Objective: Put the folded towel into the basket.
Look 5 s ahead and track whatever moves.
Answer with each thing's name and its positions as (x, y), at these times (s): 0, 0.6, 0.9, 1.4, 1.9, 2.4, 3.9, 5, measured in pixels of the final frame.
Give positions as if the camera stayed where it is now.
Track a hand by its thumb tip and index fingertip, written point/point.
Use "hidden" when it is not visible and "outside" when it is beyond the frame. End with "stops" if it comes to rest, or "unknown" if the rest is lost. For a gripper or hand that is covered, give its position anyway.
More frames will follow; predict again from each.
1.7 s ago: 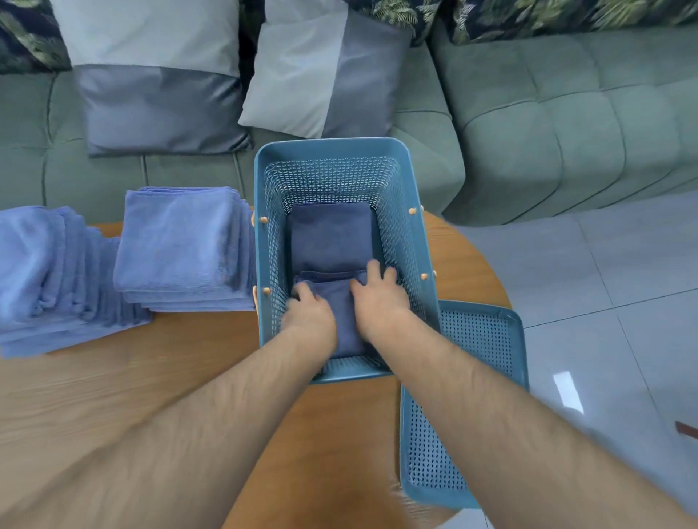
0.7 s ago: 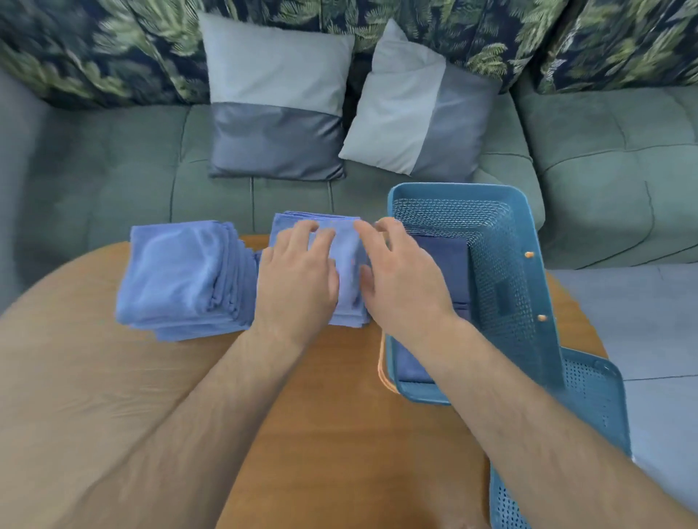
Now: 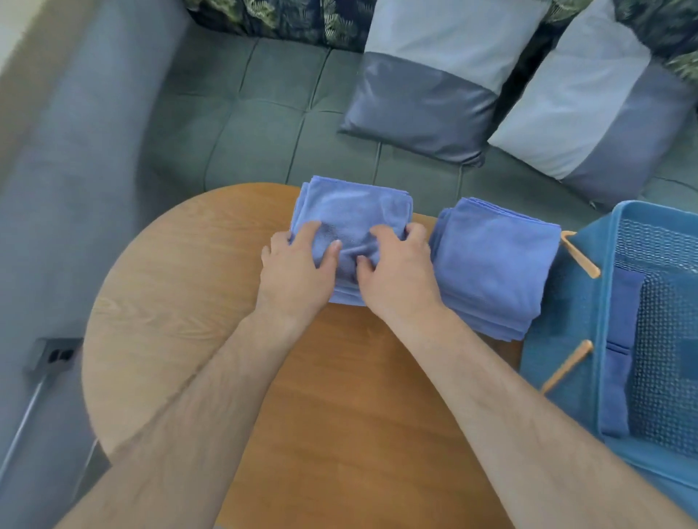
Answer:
folded blue towel: (349, 227) (352, 275) (445, 284) (660, 306) outside (640, 293) (630, 300) (630, 300)
folded blue towel: (496, 262) (496, 262) (496, 262) (496, 262) (496, 262) (496, 262) (496, 262) (561, 329)
left hand: (336, 246)/(317, 222) (347, 301)/(343, 259) (452, 327)/(447, 255) (675, 342)/outside outside (624, 310)/(625, 292) (492, 275)/(472, 245) (534, 351)/(561, 299)
right hand: (363, 255)/(374, 229) (391, 305)/(381, 249) (478, 338)/(485, 269) (653, 365)/(663, 306) outside (656, 325)/(649, 301) (540, 312)/(535, 277) (577, 378)/(578, 301)

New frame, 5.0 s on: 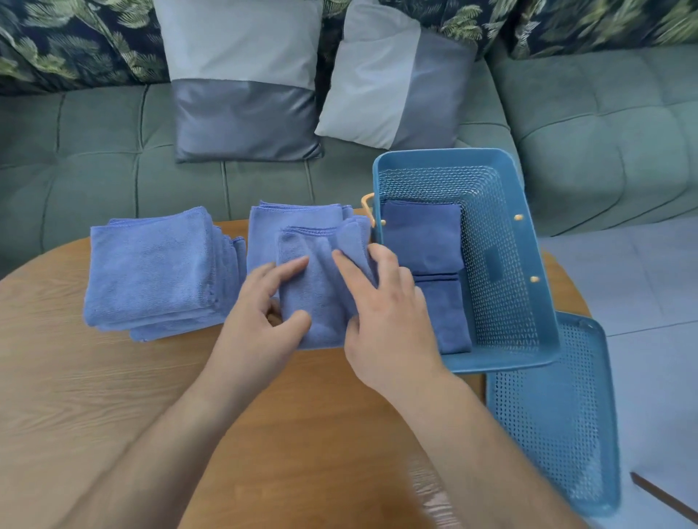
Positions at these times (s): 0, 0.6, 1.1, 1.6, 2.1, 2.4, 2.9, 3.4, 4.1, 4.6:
folded blue towel: (325, 284) (451, 297) (438, 309) stops
folded blue towel: (149, 267) (149, 267) (149, 267) (149, 267) (149, 267) (149, 267) (152, 267) (160, 311) (460, 225) (431, 230)
left hand: (305, 312)/(310, 258) (434, 325)/(432, 301) (418, 299)/(415, 289) (417, 293)/(425, 275) (267, 263)/(251, 242) (166, 286)/(145, 264) (134, 293)/(116, 274) (146, 335)/(142, 315) (446, 244)/(442, 230) (397, 230)/(396, 219)
right hand: (360, 320)/(342, 254) (480, 325)/(460, 286) (447, 307)/(434, 283) (463, 312)/(444, 273) (311, 277)/(300, 253) (193, 278)/(185, 245) (183, 291)/(181, 259) (220, 323)/(182, 273) (490, 262)/(473, 219) (454, 239)/(449, 212)

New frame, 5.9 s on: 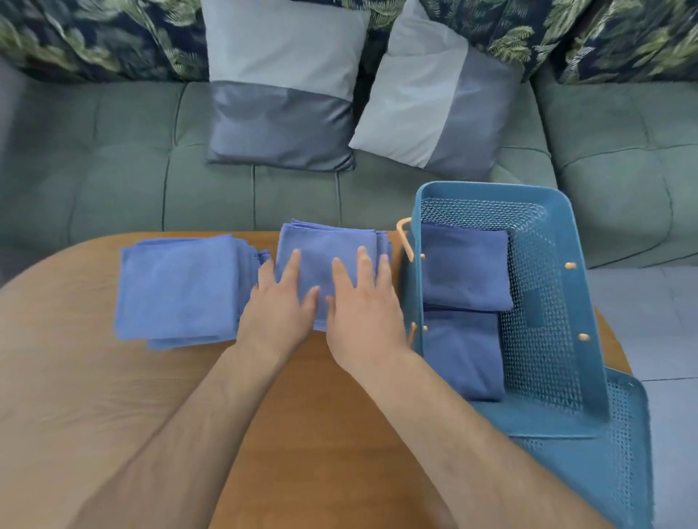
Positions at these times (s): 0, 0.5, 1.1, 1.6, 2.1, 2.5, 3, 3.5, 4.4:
folded blue towel: (324, 262) (325, 271) (316, 301) (439, 317) (475, 347) (462, 353) (455, 354) (481, 354) (481, 354)
folded blue towel: (177, 288) (177, 288) (177, 288) (177, 288) (177, 288) (177, 288) (177, 288) (177, 288) (191, 284)
left hand: (315, 289)/(293, 251) (311, 294)/(294, 257) (289, 321)/(295, 287) (423, 353)/(416, 287) (445, 371)/(452, 341) (448, 340)/(442, 309) (440, 343)/(435, 309) (374, 295)/(360, 269) (161, 310)/(143, 286)
right hand: (332, 304)/(341, 260) (336, 301)/(349, 274) (333, 339)/(330, 278) (459, 363)/(464, 276) (492, 373)/(474, 326) (468, 349)/(461, 321) (465, 389)/(452, 314) (411, 311)/(423, 276) (211, 308)/(220, 287)

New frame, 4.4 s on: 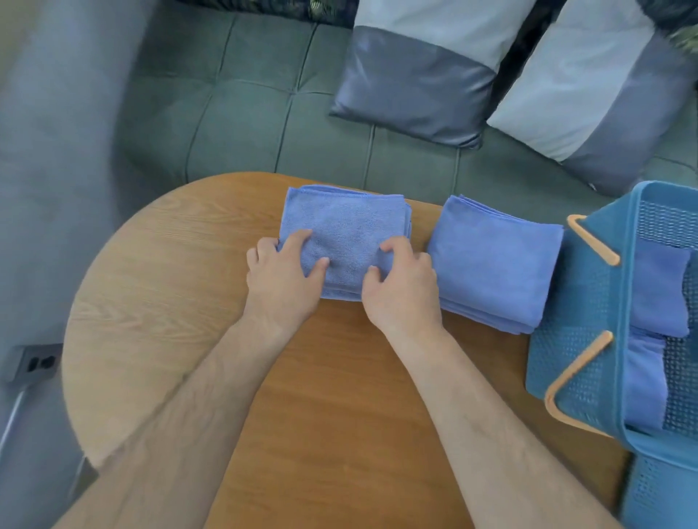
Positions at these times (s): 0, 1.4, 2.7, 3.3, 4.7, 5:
folded blue towel: (345, 238) (670, 274) (666, 283) stops
folded blue towel: (494, 262) (494, 262) (494, 262) (487, 258) (693, 373) (662, 376)
left hand: (323, 259)/(305, 231) (635, 298)/(637, 263) (571, 267)/(537, 228) (459, 281)/(445, 243) (644, 398)/(652, 370) (622, 388)/(628, 362)
right hand: (375, 267)/(383, 247) (674, 306)/outside (595, 314)/(605, 274) (498, 291)/(505, 273) outside (686, 414)/(671, 363)

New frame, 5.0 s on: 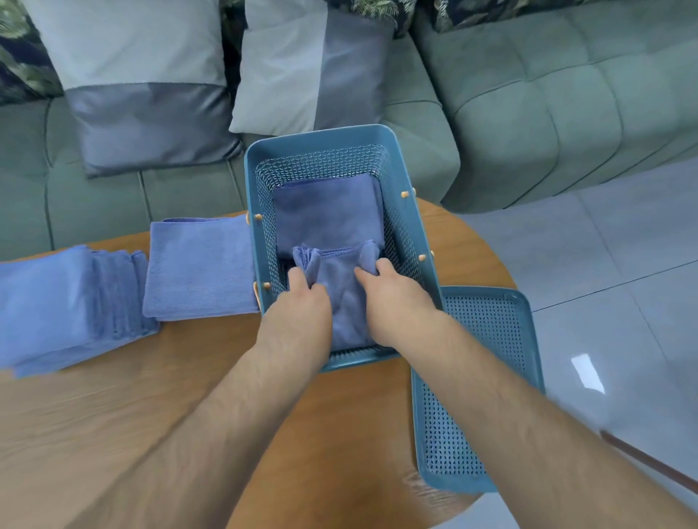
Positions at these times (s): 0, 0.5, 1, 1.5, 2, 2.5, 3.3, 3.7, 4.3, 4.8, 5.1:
folded blue towel: (342, 294) (341, 308) (324, 306) stops
folded blue towel: (39, 303) (39, 303) (39, 303) (39, 303) (38, 299) (15, 315) (314, 196) (328, 203) (335, 213) stops
left hand: (303, 322)/(311, 296) (312, 309)/(318, 274) (295, 303)/(305, 279) (90, 320)/(92, 307) (31, 334)/(15, 311) outside (283, 226)/(283, 181) (294, 234)/(297, 208) (281, 216)/(280, 201) (222, 222)/(221, 205) (179, 270)/(165, 249)
right hand: (381, 315)/(365, 278) (363, 314)/(342, 261) (333, 294)/(318, 241) (114, 308)/(99, 265) (54, 325)/(57, 295) (42, 332)/(18, 289) (342, 225)/(332, 179) (358, 228)/(343, 191) (295, 227)/(302, 197) (265, 206)/(275, 170) (175, 271)/(185, 243)

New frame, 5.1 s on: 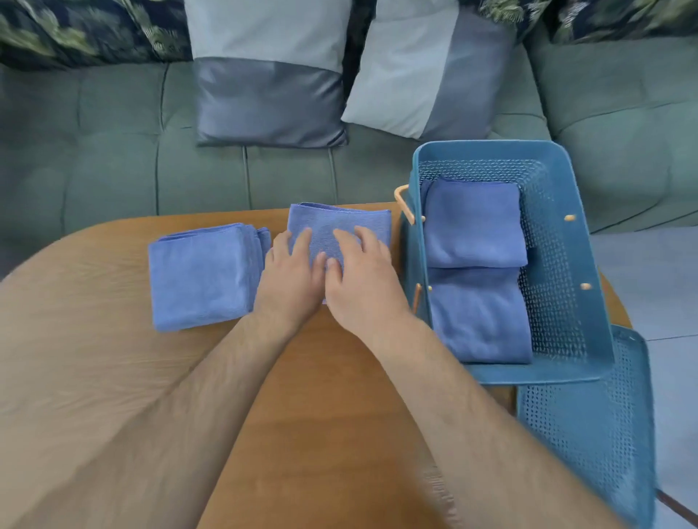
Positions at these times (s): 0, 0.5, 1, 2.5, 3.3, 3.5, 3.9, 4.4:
folded blue towel: (336, 240) (334, 253) (334, 277) (476, 316) (488, 319) stops
folded blue towel: (200, 277) (200, 277) (200, 277) (200, 277) (200, 277) (200, 277) (197, 276) (224, 275)
left hand: (320, 256)/(303, 232) (303, 274)/(299, 248) (309, 307)/(316, 240) (458, 330)/(459, 298) (209, 308)/(198, 280) (190, 311)/(172, 280) (176, 308)/(167, 282) (207, 307)/(206, 259)
right hand: (334, 260)/(339, 232) (353, 279)/(361, 257) (367, 312)/(367, 230) (491, 350)/(477, 278) (241, 313)/(233, 291) (211, 303)/(215, 270) (227, 307)/(219, 275) (266, 300)/(248, 248)

